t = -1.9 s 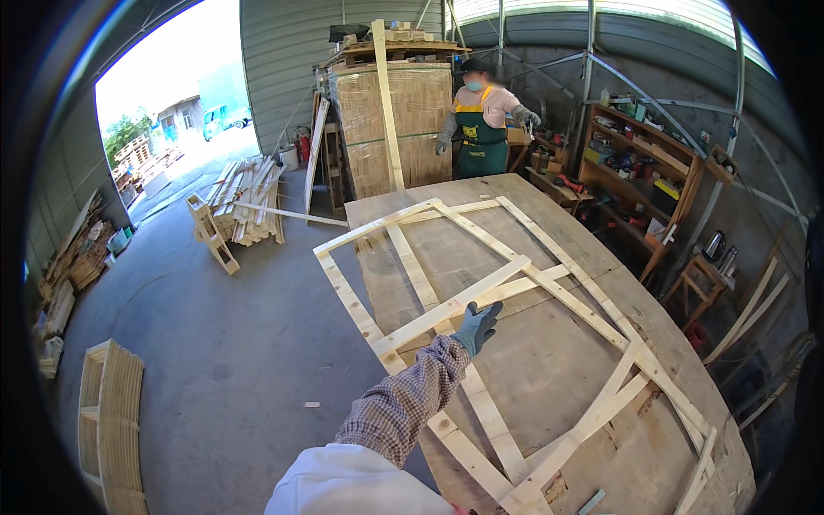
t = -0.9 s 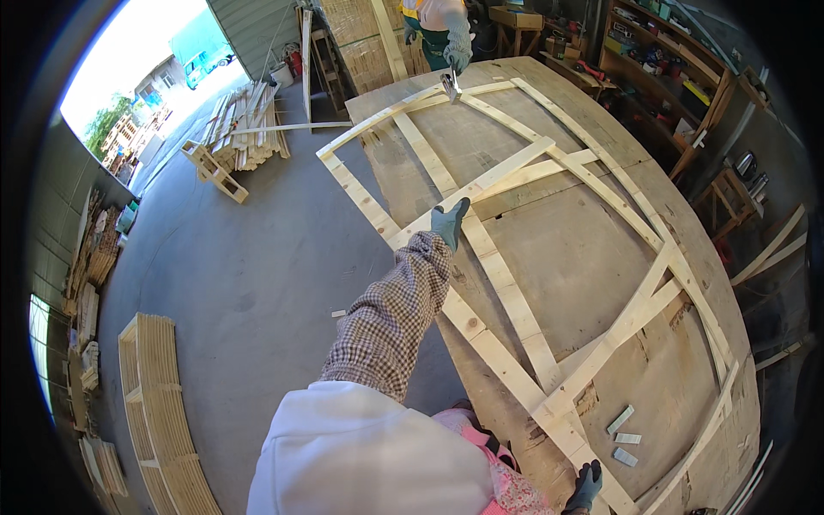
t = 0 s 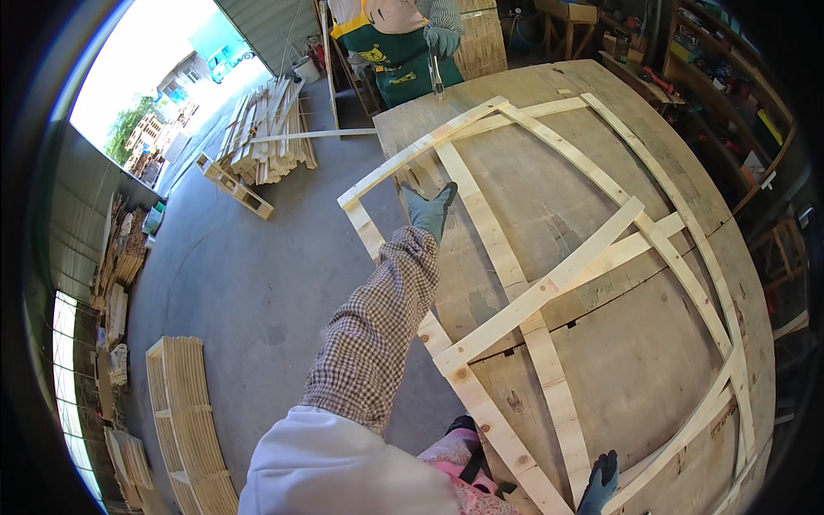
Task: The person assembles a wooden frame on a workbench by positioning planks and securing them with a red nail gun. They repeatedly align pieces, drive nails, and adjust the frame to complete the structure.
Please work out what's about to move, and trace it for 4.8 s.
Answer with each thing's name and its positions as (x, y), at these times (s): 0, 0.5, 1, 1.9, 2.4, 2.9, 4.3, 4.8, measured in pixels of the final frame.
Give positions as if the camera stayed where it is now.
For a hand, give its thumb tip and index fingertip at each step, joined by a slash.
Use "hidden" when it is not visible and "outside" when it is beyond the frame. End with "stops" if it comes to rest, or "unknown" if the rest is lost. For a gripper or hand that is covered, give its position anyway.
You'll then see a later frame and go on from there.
chrome staple gun: (436, 75) (436, 75) (415, 194) outside outside outside outside outside
left hand: (450, 188)/(403, 183) (427, 144)/(387, 143) (389, 213)/(392, 209) outside outside outside outside outside
right hand: (601, 467)/(613, 455) (588, 472)/(603, 458) (556, 485)/(578, 473) outside outside outside outside outside

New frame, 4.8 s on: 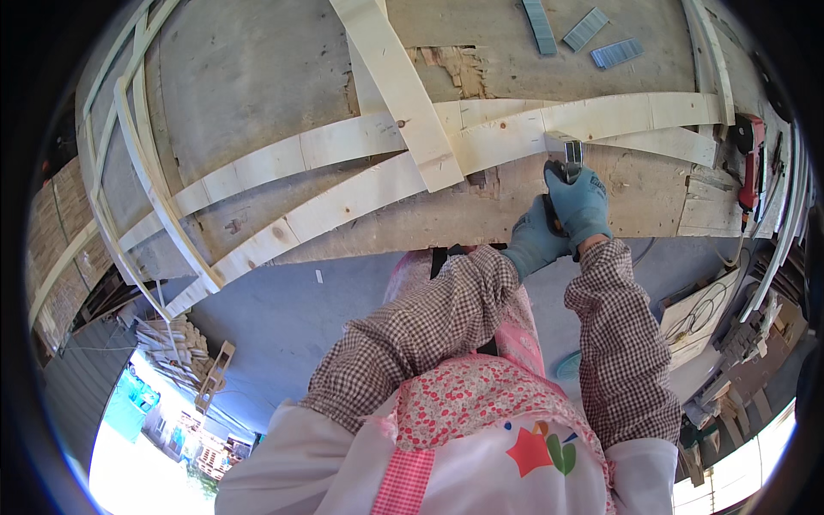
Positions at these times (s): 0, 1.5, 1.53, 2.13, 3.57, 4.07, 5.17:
ladder-shaped wooden frame: (393, 71) (363, 10) (365, 13) outside hidden hidden (318, 69)
chrome staple gun: (563, 170) (594, 224) (601, 231) (702, 184) (716, 194) stops
left hand: (581, 245)/(556, 199) (392, 206)/(422, 200) (367, 205)/(399, 198) (253, 249)/(271, 221) (235, 181)/(257, 160) (205, 162)/(221, 150) (265, 229)/(260, 237)
right hand: (547, 168)/(560, 177) (604, 212)/(596, 212) (613, 220)/(603, 220) (738, 178)/(750, 192) unknown

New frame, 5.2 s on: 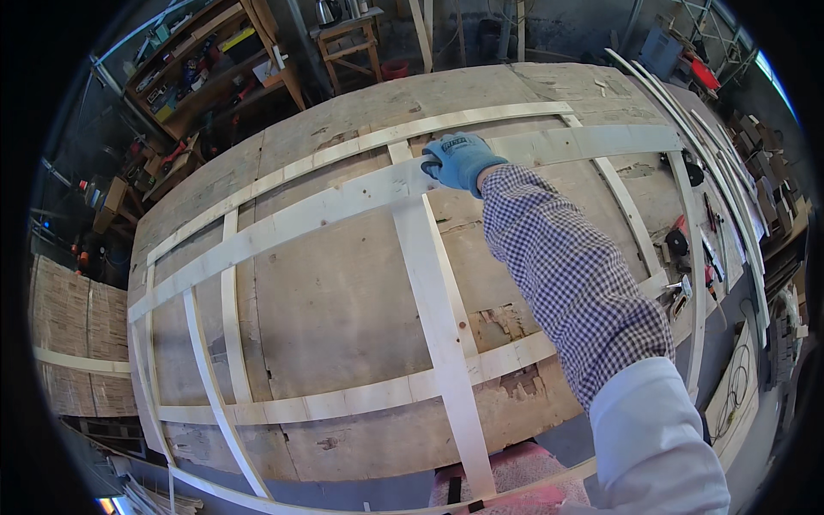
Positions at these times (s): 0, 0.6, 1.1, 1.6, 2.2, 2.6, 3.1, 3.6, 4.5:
ladder-shaped wooden frame: (440, 328) (432, 344) (435, 337) (439, 343) (433, 303) stops
chrome staple gun: (677, 296) (677, 296) (686, 306) (687, 271) (533, 228) (489, 223) (487, 219) (485, 217) (497, 225)
left hand: (342, 453)/(332, 461) (353, 454)/(320, 449) (432, 300)/(391, 275) (444, 310)/(400, 286) (550, 265)/(543, 264) (522, 234)/(516, 256) (518, 239)/(513, 253) (515, 248)/(510, 254) (528, 247)/(525, 257)
right hand: (426, 165)/(433, 155) (444, 222)/(442, 195) (686, 285)/(695, 283) (686, 274)/(692, 271) (546, 241)/(544, 229) (485, 214)/(492, 222) (476, 207)/(490, 223) (474, 217)/(483, 227) (487, 227)/(495, 233)

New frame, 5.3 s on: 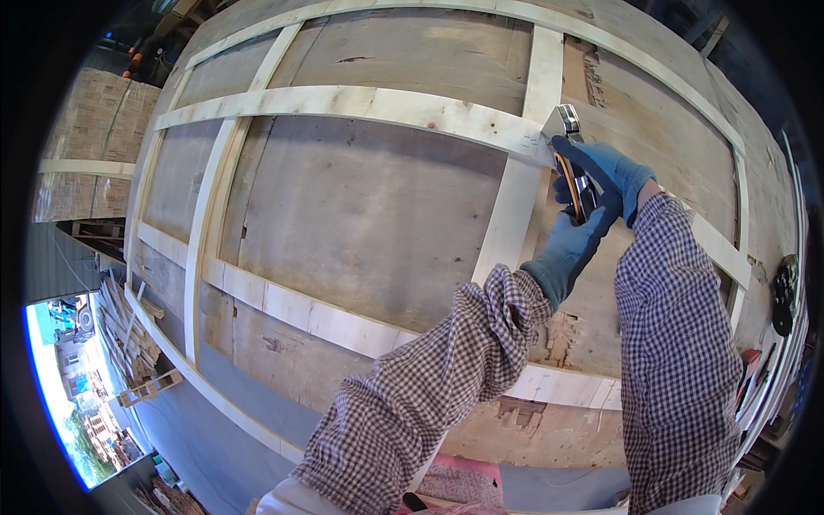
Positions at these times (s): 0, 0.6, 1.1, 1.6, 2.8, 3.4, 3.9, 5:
chrome staple gun: (570, 161) (571, 161) (568, 187) (567, 183) (395, 144) (394, 135) (381, 140) (363, 116)
left hand: (604, 208)/(592, 220) (597, 215)/(588, 224) (596, 240)/(583, 238) (585, 242)/(571, 244) (412, 202)/(420, 203) (410, 164)/(409, 168) (392, 177)/(395, 194) (383, 144)/(390, 148)
right hand: (557, 140)/(559, 164) (555, 146)/(561, 173) (552, 167)/(557, 194) (548, 165)/(554, 188) (385, 124)/(384, 147) (370, 104)/(375, 121) (353, 114)/(366, 133) (341, 98)/(361, 115)

